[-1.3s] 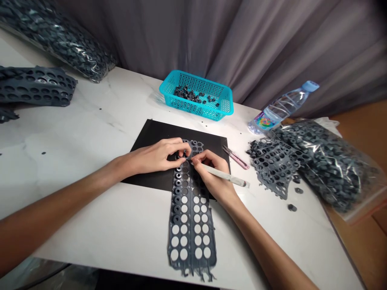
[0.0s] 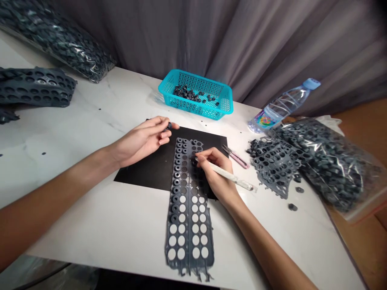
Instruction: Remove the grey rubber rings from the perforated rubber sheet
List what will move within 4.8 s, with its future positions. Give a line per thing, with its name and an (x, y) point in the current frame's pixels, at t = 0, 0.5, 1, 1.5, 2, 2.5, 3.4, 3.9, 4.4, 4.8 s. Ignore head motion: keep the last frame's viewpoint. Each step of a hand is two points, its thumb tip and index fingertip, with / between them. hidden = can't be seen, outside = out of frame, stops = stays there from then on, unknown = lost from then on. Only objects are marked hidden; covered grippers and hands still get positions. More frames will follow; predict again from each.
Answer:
white craft knife: (225, 173) (224, 168) (217, 167) (216, 169) (221, 164) (223, 163) (216, 168) (218, 166) (215, 172) (216, 174)
grey rubber ring: (169, 126) (181, 146) (183, 144) (182, 145) (182, 148) (186, 149) (190, 151) stops
left hand: (169, 121)/(168, 125) (180, 142)/(185, 143) (181, 138)/(185, 140) (188, 140)/(187, 142) (182, 133)/(190, 145) (185, 137)/(192, 147) (189, 149)/(192, 149) (186, 154)/(189, 153) stops
right hand: (198, 155)/(199, 160) (196, 157)/(198, 157) (190, 159)/(191, 158) (187, 161)/(191, 160) (194, 154)/(193, 160) (195, 152)/(194, 156) (193, 158)/(192, 156) (193, 158)/(194, 153) (193, 163)/(191, 161) (195, 164)/(190, 161)

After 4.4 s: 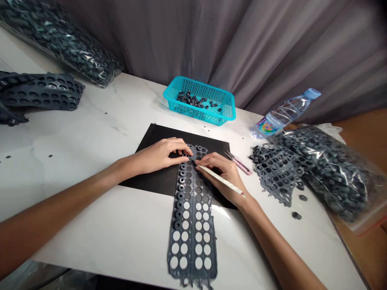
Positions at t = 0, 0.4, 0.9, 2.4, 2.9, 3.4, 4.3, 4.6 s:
white craft knife: (219, 178) (220, 180) (219, 179) (222, 173) (220, 177) (225, 175) (221, 169) (220, 169)
grey rubber ring: (192, 159) (193, 158) (192, 159) (193, 159) (171, 102) hidden hidden hidden
left hand: (190, 159)/(192, 157) (191, 157)/(192, 158) (192, 157)/(192, 158) (192, 156)/(191, 157) (173, 110)/(172, 115) (190, 126)/(189, 125) (190, 153)/(192, 151) (190, 153)/(192, 152)
right hand: (197, 168)/(195, 167) (199, 169)/(194, 166) (195, 170)/(194, 166) (198, 162)/(197, 165) (197, 165)/(195, 166) (202, 160)/(199, 161) (199, 156)/(198, 161) (200, 156)/(198, 160)

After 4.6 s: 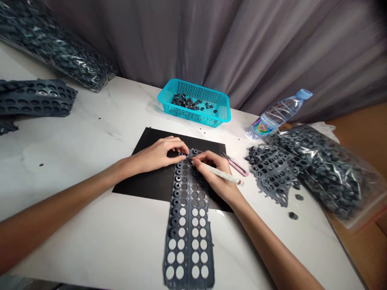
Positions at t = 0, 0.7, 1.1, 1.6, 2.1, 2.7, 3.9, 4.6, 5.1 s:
grey rubber ring: (189, 157) (189, 158) (190, 158) (170, 117) hidden hidden hidden hidden hidden
left hand: (186, 156)/(188, 156) (186, 157)/(187, 156) (186, 157)/(191, 155) (172, 116)/(170, 118) (183, 102)/(191, 98) (188, 151)/(190, 152) stops

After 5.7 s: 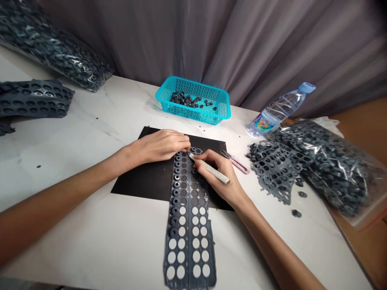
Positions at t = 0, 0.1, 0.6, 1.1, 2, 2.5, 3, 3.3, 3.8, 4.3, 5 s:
grey rubber ring: (192, 150) (192, 150) (192, 150) (192, 150) (192, 150) (192, 150) (192, 150) (192, 150) (190, 150) (177, 99) hidden
left hand: (182, 146)/(185, 152) (184, 147)/(185, 152) (186, 147)/(187, 152) (186, 148)/(186, 152) (187, 149)/(188, 152) (187, 147)/(187, 150) (187, 147)/(187, 150) (187, 147)/(187, 150) (186, 148)/(187, 151) (178, 98)/(175, 101) (185, 134)/(186, 132)
right hand: (197, 163)/(195, 164) (197, 162)/(194, 161) (195, 163)/(193, 161) (195, 163)/(192, 162) (198, 156)/(198, 154) (193, 155)/(197, 158) (192, 153)/(196, 158) (193, 153)/(196, 157) (193, 154)/(195, 159) (193, 154)/(195, 159) (197, 156)/(196, 157)

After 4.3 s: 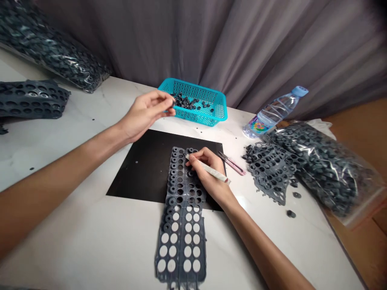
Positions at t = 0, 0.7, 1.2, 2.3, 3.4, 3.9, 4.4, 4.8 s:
white craft knife: (210, 170) (213, 172) (206, 161) (205, 163) (206, 166) (212, 165) stops
grey rubber ring: hidden hidden (182, 148) (182, 147) (155, 83) (183, 126) (191, 142) (192, 139)
left hand: (175, 99)/(172, 102) (182, 136)/(183, 133) (177, 147)/(181, 150) (179, 146)/(180, 150) (159, 86)/(158, 89) (185, 126)/(186, 125) (192, 139)/(198, 143) (194, 134)/(197, 144)
right hand: (190, 155)/(192, 161) (194, 157)/(193, 158) (188, 150)/(188, 152) (186, 150)/(185, 153) (187, 150)/(186, 154) (194, 147)/(193, 151) stops

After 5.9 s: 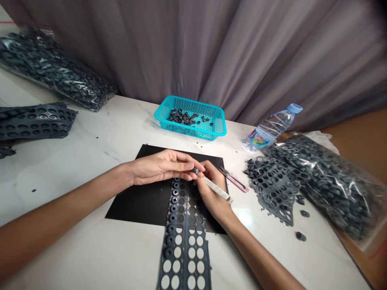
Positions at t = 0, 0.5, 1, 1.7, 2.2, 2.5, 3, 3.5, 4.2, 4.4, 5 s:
grey rubber ring: (195, 171) (195, 162) (193, 142) (203, 161) (204, 164) (204, 166) (198, 114) hidden hidden hidden hidden
left hand: (197, 167)/(203, 169) (196, 159)/(200, 158) (193, 139)/(198, 140) (202, 159)/(212, 158) (204, 162)/(208, 162) (203, 163)/(208, 162) (198, 114)/(198, 111) (175, 169)/(179, 166) (177, 168)/(182, 169) (178, 168)/(182, 169) (180, 168)/(182, 173)
right hand: (193, 170)/(194, 175) (194, 167)/(193, 172) (194, 167)/(193, 172) (193, 168)/(192, 171) (194, 168)/(193, 173) (193, 168)/(193, 174) (193, 167)/(192, 172) (188, 174)/(187, 177) (189, 173)/(187, 176) (188, 173)/(187, 177) (185, 174)/(188, 179)

